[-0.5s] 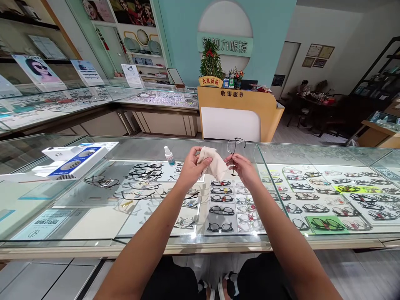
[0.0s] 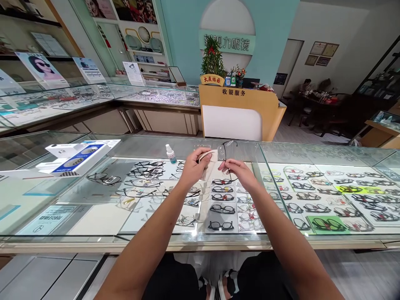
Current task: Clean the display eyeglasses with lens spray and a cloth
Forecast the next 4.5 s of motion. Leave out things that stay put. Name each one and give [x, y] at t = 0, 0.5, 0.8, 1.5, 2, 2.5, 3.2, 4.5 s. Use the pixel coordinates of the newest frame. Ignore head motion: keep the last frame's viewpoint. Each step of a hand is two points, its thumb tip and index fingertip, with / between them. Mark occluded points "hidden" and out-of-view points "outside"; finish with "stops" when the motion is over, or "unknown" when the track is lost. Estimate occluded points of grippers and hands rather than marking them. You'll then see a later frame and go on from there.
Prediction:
black half-rim eyeglasses: [226, 159] [220, 159] [222, 159] [219, 158] [226, 161] [228, 161] [214, 157] [217, 160]
beige cleaning cloth: [209, 162] [212, 162] [212, 161] [216, 160] [221, 163] [222, 165] [212, 158] [211, 161]
left hand: [212, 154]/[211, 153] [213, 156]/[201, 165] [215, 154]/[212, 158] [217, 158]/[217, 161] [228, 166]/[226, 163] [231, 170]/[229, 163] [214, 155]/[213, 154] [216, 156]/[216, 157]
right hand: [224, 163]/[221, 170] [218, 167]/[217, 176] [219, 167]/[216, 175] [218, 167]/[215, 175] [232, 158]/[226, 159] [232, 158]/[222, 163] [220, 166]/[217, 167] [218, 166]/[216, 171]

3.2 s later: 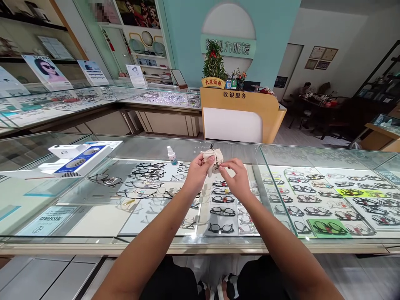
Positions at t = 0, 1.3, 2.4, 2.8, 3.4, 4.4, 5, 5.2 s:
black half-rim eyeglasses: [215, 159] [218, 162] [218, 163] [217, 163] [215, 162] [227, 157] stops
beige cleaning cloth: [213, 160] [213, 163] [213, 162] [210, 165] [210, 163] [222, 173] stops
left hand: [215, 156]/[214, 156] [217, 158]/[217, 159] [214, 158]/[217, 159] [212, 154]/[214, 162] [214, 156]/[216, 161] [227, 166]/[228, 170] stops
right hand: [221, 168]/[218, 169] [220, 168]/[217, 173] [219, 169]/[217, 173] [214, 173]/[212, 178] [214, 172]/[212, 177] [228, 161]/[225, 165] [227, 162]/[224, 165] [229, 161]/[226, 163]

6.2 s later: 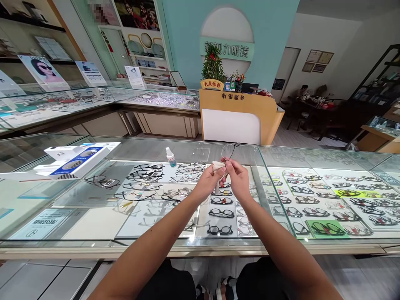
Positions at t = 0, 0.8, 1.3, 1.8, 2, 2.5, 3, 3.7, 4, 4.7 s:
black half-rim eyeglasses: [227, 159] [229, 158] [248, 149] [223, 157] [221, 163] [222, 152] [230, 106] [227, 112] [226, 113] [223, 115]
beige cleaning cloth: [218, 171] [221, 174] [241, 192] [239, 208] stops
left hand: [227, 168]/[225, 171] [224, 164]/[225, 172] [241, 193]/[243, 185] [226, 170]/[215, 151] [228, 172]/[221, 155] [221, 159]/[210, 142] [217, 115]/[193, 90] [216, 121]/[196, 98] [216, 122]/[196, 102] [220, 122]/[195, 104]
right hand: [227, 161]/[221, 160] [230, 160]/[225, 161] [251, 150]/[248, 153] [237, 162]/[235, 171] [234, 166]/[233, 175] [236, 152]/[232, 153] [268, 123]/[271, 95] [244, 127]/[251, 103] [245, 126]/[253, 106] [242, 126]/[248, 112]

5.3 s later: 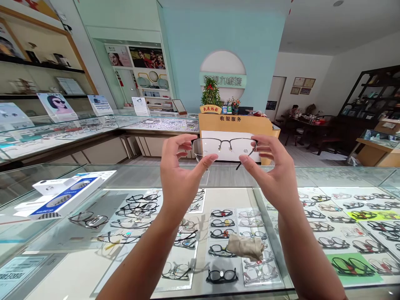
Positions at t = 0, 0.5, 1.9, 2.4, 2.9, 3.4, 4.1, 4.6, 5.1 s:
black half-rim eyeglasses: [225, 148] [225, 159] [228, 146] [224, 149] [223, 147] [224, 143] [222, 142] [220, 143] [219, 141]
left hand: [216, 155]/[197, 138] [223, 155]/[205, 146] [213, 156]/[204, 141] [214, 161]/[194, 140] [213, 156]/[195, 135] [210, 153]/[194, 127] [212, 157]/[185, 130] [213, 152]/[191, 129] [215, 152]/[197, 129]
right hand: [243, 157]/[251, 140] [245, 154]/[244, 149] [254, 154]/[257, 137] [245, 158]/[252, 138] [243, 156]/[250, 137] [241, 155]/[254, 133] [240, 153]/[250, 133] [235, 156]/[245, 135] [250, 146]/[246, 143]

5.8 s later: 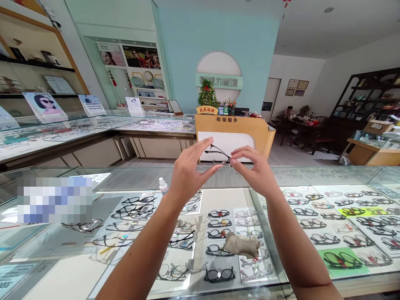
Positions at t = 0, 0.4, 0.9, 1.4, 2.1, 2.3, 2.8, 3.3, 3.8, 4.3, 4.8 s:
black half-rim eyeglasses: [216, 155] [217, 156] [221, 162] [184, 190] [170, 225] [166, 235] [175, 237] [170, 231] stops
thin silver-frame eyeglasses: hidden hidden hidden hidden hidden hidden hidden [184, 206] [184, 205] [218, 184] [217, 188]
left hand: [223, 166]/[217, 141] [221, 166]/[217, 144] [219, 170]/[214, 142] [200, 190]/[201, 186] [179, 210]/[175, 213] [178, 214]/[177, 214] [177, 223]/[178, 224] [177, 216]/[179, 213] [180, 211]/[179, 212] [219, 184]/[217, 186] [216, 189]/[216, 190]
right hand: [232, 161]/[231, 164] [230, 162]/[229, 167] [226, 165]/[225, 170] [203, 183]/[198, 184] [222, 194]/[217, 193] [221, 197]/[223, 208] [217, 199]/[230, 216] [220, 205]/[217, 206] [223, 193]/[231, 209] [232, 186]/[232, 196] [218, 192]/[220, 194]

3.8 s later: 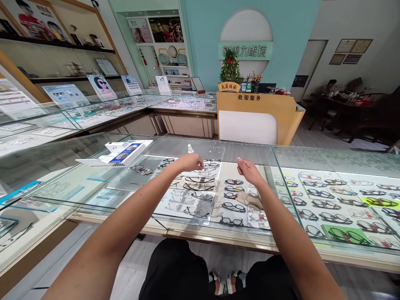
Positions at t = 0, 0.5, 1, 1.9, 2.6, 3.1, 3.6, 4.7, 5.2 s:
thin silver-frame eyeglasses: [205, 166] [233, 150] [232, 154] [222, 147] [227, 150] [231, 149] [232, 154] [236, 156] [240, 155]
left hand: [202, 170]/[201, 170] [234, 149]/[233, 152] [231, 154]/[231, 156] [222, 148]/[223, 149] [226, 153]/[228, 152] [229, 154]/[231, 155] [232, 156]/[233, 157] [223, 150]/[220, 151] [194, 152]/[188, 148]
right hand: [237, 158]/[243, 172] [245, 153]/[245, 162] [232, 156]/[234, 159] [241, 155]/[241, 158] [228, 168]/[225, 153] [243, 155]/[247, 142] [233, 161]/[232, 154] [234, 158]/[232, 160] [238, 155]/[236, 157]

